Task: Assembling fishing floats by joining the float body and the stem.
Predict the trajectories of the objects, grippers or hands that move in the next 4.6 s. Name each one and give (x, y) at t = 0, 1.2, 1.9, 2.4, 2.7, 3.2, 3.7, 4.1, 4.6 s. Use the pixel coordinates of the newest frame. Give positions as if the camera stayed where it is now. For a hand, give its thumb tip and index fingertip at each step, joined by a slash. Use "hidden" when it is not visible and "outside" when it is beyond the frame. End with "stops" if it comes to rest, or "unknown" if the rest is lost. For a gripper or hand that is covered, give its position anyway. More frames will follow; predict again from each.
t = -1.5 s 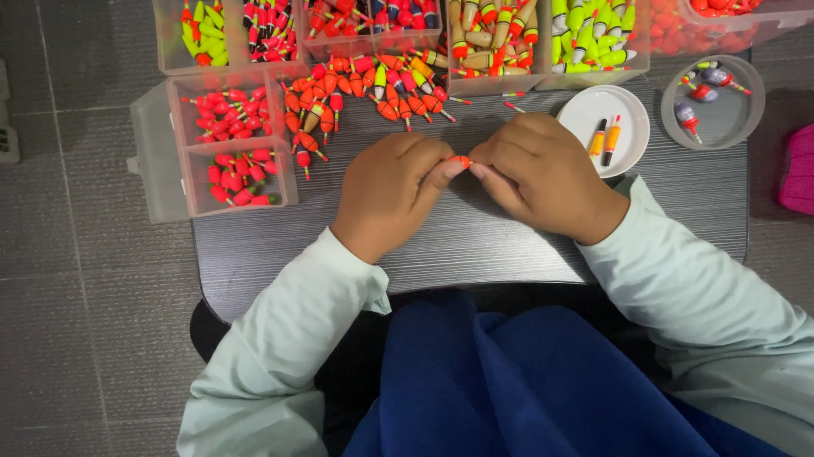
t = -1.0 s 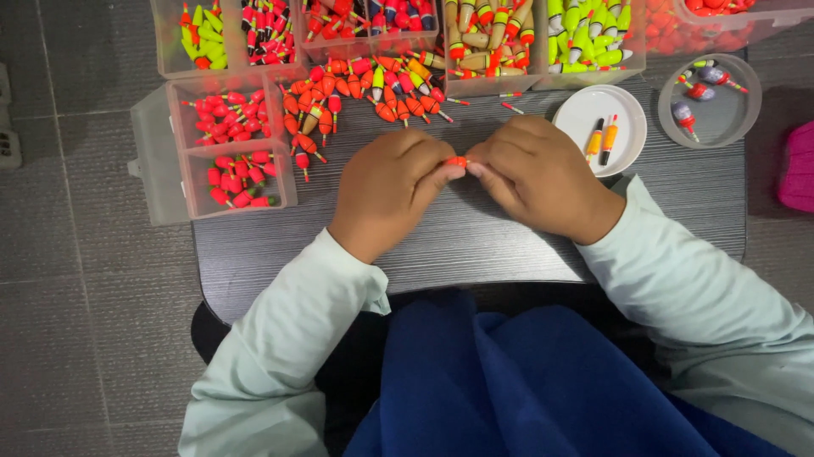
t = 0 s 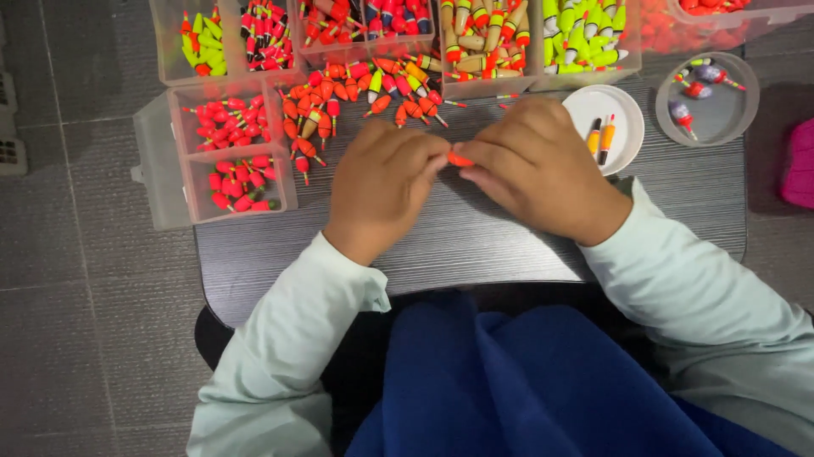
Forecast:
orange fishing float: (460, 159) (467, 164) (467, 167) (660, 10) hidden hidden hidden hidden hidden
orange fishing float: (401, 114) (401, 114) (401, 114) (401, 114) (395, 115) (457, 157) (461, 167) stops
left hand: (443, 153)/(443, 154) (448, 172)/(447, 172) (449, 172)/(449, 171) (395, 133)/(381, 110) (386, 130)/(376, 118) (444, 162)/(443, 162) (447, 167)/(447, 171) stops
right hand: (466, 168)/(464, 146) (463, 175)/(470, 149) (457, 179)/(471, 154) (665, 24)/(681, 46) (725, 1)/(750, 9) (458, 163)/(461, 155) (449, 177)/(465, 153) (456, 170)/(462, 152) (457, 167)/(466, 157)

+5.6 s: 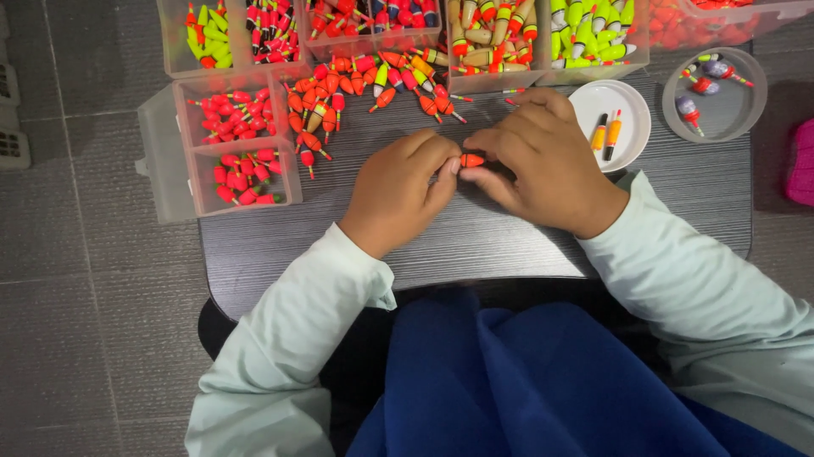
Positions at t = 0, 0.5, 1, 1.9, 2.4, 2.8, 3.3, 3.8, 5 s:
orange fishing float: (471, 160) (531, 98) hidden hidden hidden hidden hidden hidden hidden
orange fishing float: (384, 98) (390, 96) (395, 95) (473, 162) (474, 161) (475, 162) (476, 162) (535, 100) hidden
orange fishing float: (427, 105) (427, 105) (427, 105) (427, 105) (427, 105) (427, 105) (427, 105) (431, 98) (466, 160)
left hand: (455, 162)/(452, 168) (406, 120)/(400, 110) (382, 105)/(375, 103) (455, 166)/(451, 173) (457, 164)/(455, 171) (458, 164)/(455, 172) (459, 163)/(456, 171) (442, 147)/(449, 110) (471, 167)/(459, 164)
right hand: (458, 172)/(471, 146) (525, 103)/(538, 98) unknown

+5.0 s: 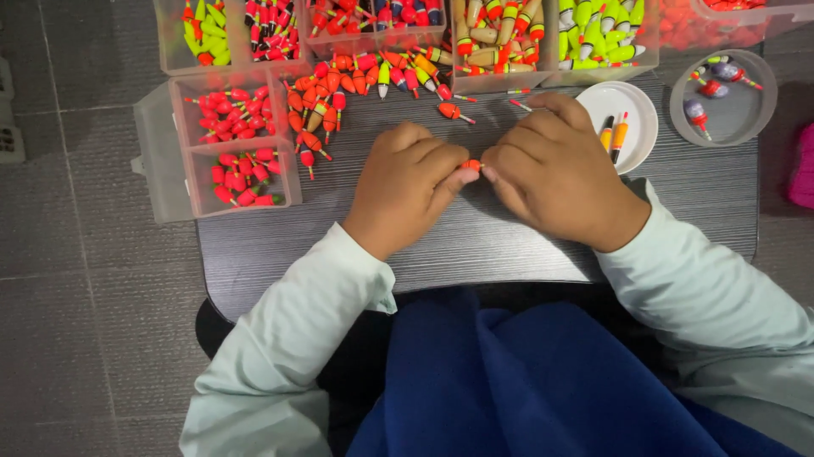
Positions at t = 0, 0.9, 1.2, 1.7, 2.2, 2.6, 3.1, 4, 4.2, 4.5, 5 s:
orange fishing float: (449, 110) (449, 110) (449, 110) (449, 110) (454, 108) (461, 117) (458, 150) (467, 152) (468, 153) (466, 155) (487, 132)
left hand: (475, 172)/(462, 168) (472, 169)/(466, 169) (477, 175)/(470, 162) (475, 168)/(467, 168) (450, 143)/(451, 108) (457, 154)/(456, 132) (465, 158)/(456, 134) (469, 161)/(464, 145) (469, 161)/(469, 148) (469, 159)/(463, 152) (452, 138)/(444, 105)
right hand: (485, 162)/(491, 163) (488, 164)/(494, 164) (487, 163)/(494, 164) (484, 164)/(491, 163) outside/(771, 13) (519, 120)/(516, 103) (476, 144)/(480, 142) (483, 156)/(491, 155) (483, 156)/(490, 156) (482, 156)/(488, 156) (509, 137)/(497, 131)

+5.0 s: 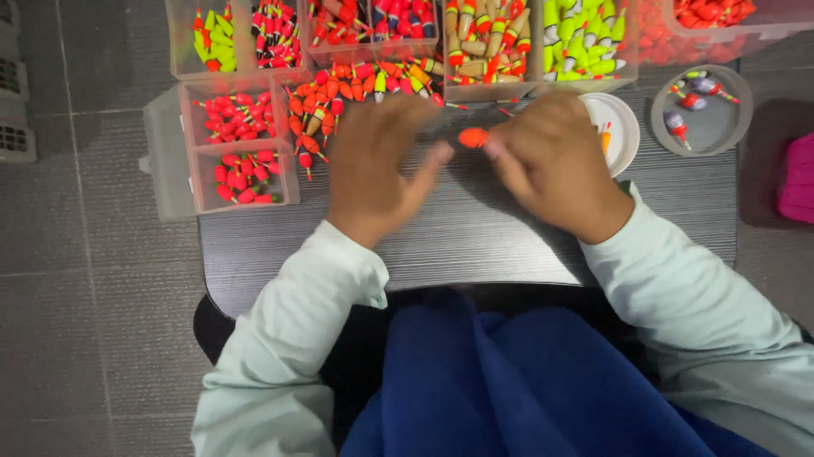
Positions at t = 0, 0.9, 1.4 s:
left hand: (441, 142)/(432, 111) (328, 112)/(330, 78) (340, 113)/(346, 92)
right hand: (494, 142)/(483, 137) (578, 86)/(584, 66) (505, 137)/(503, 120)

